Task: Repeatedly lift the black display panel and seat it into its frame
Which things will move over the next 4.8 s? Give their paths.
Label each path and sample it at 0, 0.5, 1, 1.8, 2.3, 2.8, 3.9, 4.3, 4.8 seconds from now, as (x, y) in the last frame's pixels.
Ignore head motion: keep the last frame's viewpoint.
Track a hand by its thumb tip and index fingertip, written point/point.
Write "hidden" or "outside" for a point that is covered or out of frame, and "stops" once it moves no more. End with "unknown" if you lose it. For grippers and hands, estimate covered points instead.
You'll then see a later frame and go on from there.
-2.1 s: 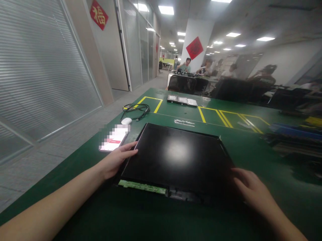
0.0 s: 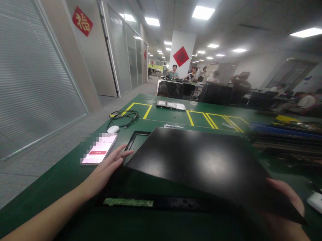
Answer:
black display panel: hidden hidden (253, 164) (245, 157) (236, 153) (190, 169) (156, 153) (159, 155) (162, 158)
left hand: (125, 157)/(127, 144) (129, 212)/(144, 167) (131, 210)/(143, 166) (131, 210)/(143, 172) (129, 186)/(141, 169) (111, 145)/(129, 146) (112, 147)/(115, 138) (118, 151)/(121, 139) (121, 154)/(122, 143)

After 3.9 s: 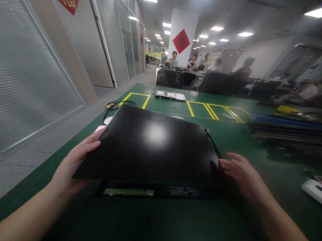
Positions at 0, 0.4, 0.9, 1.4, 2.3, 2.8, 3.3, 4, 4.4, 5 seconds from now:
black display panel: (155, 144) (158, 146) (162, 149) (163, 151) (166, 152) stops
left hand: (106, 138)/(110, 129) (114, 142)/(118, 130) (118, 145)/(119, 134) (121, 147)/(121, 136) (124, 147)/(123, 139) (125, 146)/(124, 139) (124, 148)/(125, 140) stops
right hand: (228, 158)/(227, 155) (228, 158)/(226, 155) (231, 156)/(227, 156) (232, 156)/(228, 157) (223, 162)/(223, 162) (221, 164)/(221, 163) (221, 165)/(220, 166) (220, 166)/(219, 168) stops

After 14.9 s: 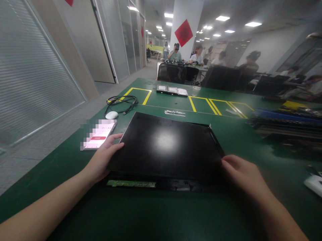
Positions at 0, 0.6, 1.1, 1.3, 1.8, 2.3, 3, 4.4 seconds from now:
left hand: (128, 145)/(127, 135) (128, 145)/(127, 135) (128, 144)/(127, 134) (127, 144)/(127, 134) (127, 145)/(127, 138) (126, 148)/(127, 142) stops

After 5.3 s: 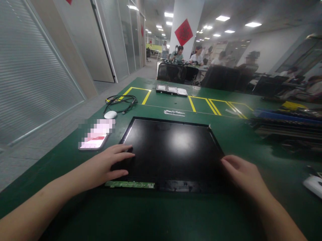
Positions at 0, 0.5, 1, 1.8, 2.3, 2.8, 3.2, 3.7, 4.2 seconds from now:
left hand: (127, 171)/(136, 156) (123, 174)/(136, 164) (122, 173)/(134, 168) (128, 168)/(133, 156) (118, 156)/(133, 146) (120, 154)/(127, 141) (117, 147)/(125, 138) (121, 143)/(122, 138) (123, 139)/(123, 136)

